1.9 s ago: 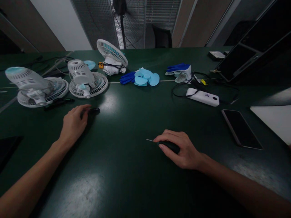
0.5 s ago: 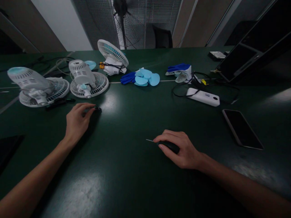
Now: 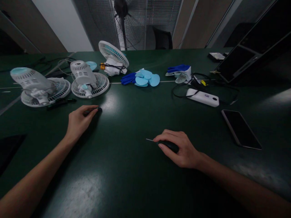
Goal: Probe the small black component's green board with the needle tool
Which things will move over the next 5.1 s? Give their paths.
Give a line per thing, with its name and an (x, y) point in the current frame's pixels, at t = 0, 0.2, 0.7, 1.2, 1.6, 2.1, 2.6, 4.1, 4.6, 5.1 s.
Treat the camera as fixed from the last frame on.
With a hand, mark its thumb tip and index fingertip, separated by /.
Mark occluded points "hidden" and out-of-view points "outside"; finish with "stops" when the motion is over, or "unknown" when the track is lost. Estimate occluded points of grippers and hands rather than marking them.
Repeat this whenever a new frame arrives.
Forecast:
black-handled needle tool: (167, 144) (167, 144) (167, 144) (167, 144) (165, 148) (164, 149) (163, 148) (163, 146) (169, 144) (179, 144)
small black component with green board: (98, 111) (98, 111) (99, 112) (137, 142) (140, 145) (139, 146) (139, 145) (139, 146) (125, 140) (99, 140)
left hand: (98, 111)/(97, 107) (98, 111)/(97, 107) (99, 112)/(97, 109) (136, 143)/(140, 141) (136, 150)/(144, 145) (138, 149)/(144, 144) (138, 149)/(144, 143) (137, 150)/(143, 139) (123, 148)/(131, 139) (96, 150)/(96, 131)
right hand: (162, 146)/(155, 142) (161, 146)/(155, 142) (161, 147)/(155, 143) (161, 147)/(155, 143) (159, 151)/(154, 149) (159, 152)/(153, 149) (158, 151)/(151, 148) (157, 149)/(150, 144) (162, 147)/(156, 141) (175, 148)/(169, 140)

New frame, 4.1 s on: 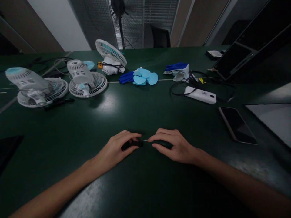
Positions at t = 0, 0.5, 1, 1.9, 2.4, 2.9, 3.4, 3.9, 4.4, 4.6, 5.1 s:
black-handled needle tool: (161, 144) (167, 142) (177, 141) (178, 136) (177, 136) (178, 136) (174, 138) (167, 153) (165, 157) (167, 153) (163, 157)
small black component with green board: (138, 144) (124, 139) (97, 139) (96, 140) (98, 136) (98, 133) (104, 134) (140, 144) stops
left hand: (136, 148)/(141, 137) (122, 146)/(129, 137) (95, 149)/(94, 130) (89, 142)/(88, 135) (97, 135)/(96, 129) (97, 135)/(97, 128) (105, 138)/(105, 130) (140, 152)/(140, 142) stops
right hand: (155, 146)/(149, 142) (160, 144)/(154, 139) (173, 145)/(167, 137) (173, 139)/(168, 133) (173, 139)/(168, 133) (173, 141)/(168, 133) (171, 144)/(165, 133) (160, 158)/(155, 151) (159, 161)/(153, 153) (159, 159)/(152, 149) (157, 162)/(151, 155)

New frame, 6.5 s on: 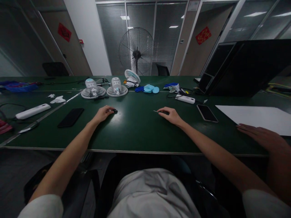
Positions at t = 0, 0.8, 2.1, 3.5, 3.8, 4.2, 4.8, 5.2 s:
left hand: (116, 112)/(115, 110) (107, 111)/(105, 109) (109, 106)/(108, 105) (111, 108)/(110, 106) (112, 109)/(112, 107) stops

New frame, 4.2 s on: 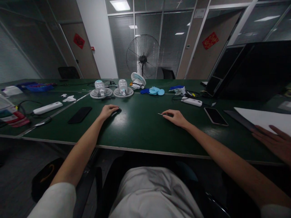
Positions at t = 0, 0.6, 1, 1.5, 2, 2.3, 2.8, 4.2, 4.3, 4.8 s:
black-handled needle tool: (168, 114) (168, 115) (168, 115) (168, 115) (165, 114) (163, 116) (163, 118) (160, 118) stops
small black component with green board: (119, 110) (119, 110) (119, 111) (121, 110) (135, 113) (150, 118) stops
left hand: (118, 108)/(118, 106) (118, 109)/(117, 108) (118, 109)/(118, 108) (122, 111)/(122, 108) (135, 114)/(135, 111) (149, 119)/(149, 116) (150, 119)/(150, 117) unknown
right hand: (164, 116)/(162, 115) (165, 117)/(162, 115) (165, 117)/(162, 115) (165, 117)/(162, 115) (163, 117)/(160, 113) (161, 119)/(158, 116) (160, 120)/(157, 118) (157, 120)/(154, 117) stops

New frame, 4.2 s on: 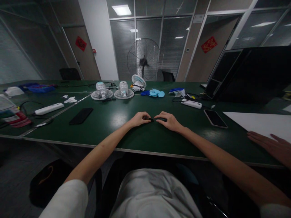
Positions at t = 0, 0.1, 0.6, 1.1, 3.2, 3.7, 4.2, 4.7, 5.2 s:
black-handled needle tool: (161, 119) (160, 119) (160, 118) (166, 115) (167, 116) (167, 116) (167, 116) (167, 116) hidden
small black component with green board: (150, 120) (150, 120) (151, 118) (152, 119) (120, 114) (116, 114) stops
right hand: (158, 121)/(155, 118) (157, 122)/(153, 119) (158, 120)/(155, 117) (164, 116)/(164, 113) stops

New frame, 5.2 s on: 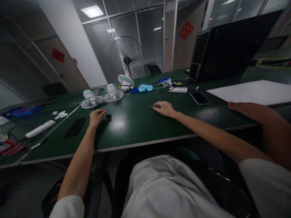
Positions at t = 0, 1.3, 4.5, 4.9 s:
black-handled needle tool: hidden (157, 107) (173, 86) (153, 110)
small black component with green board: (108, 116) (109, 116) (122, 113) (142, 115)
left hand: (106, 112)/(105, 110) (109, 115)/(108, 114) (123, 114)/(122, 113) (143, 118)/(144, 116)

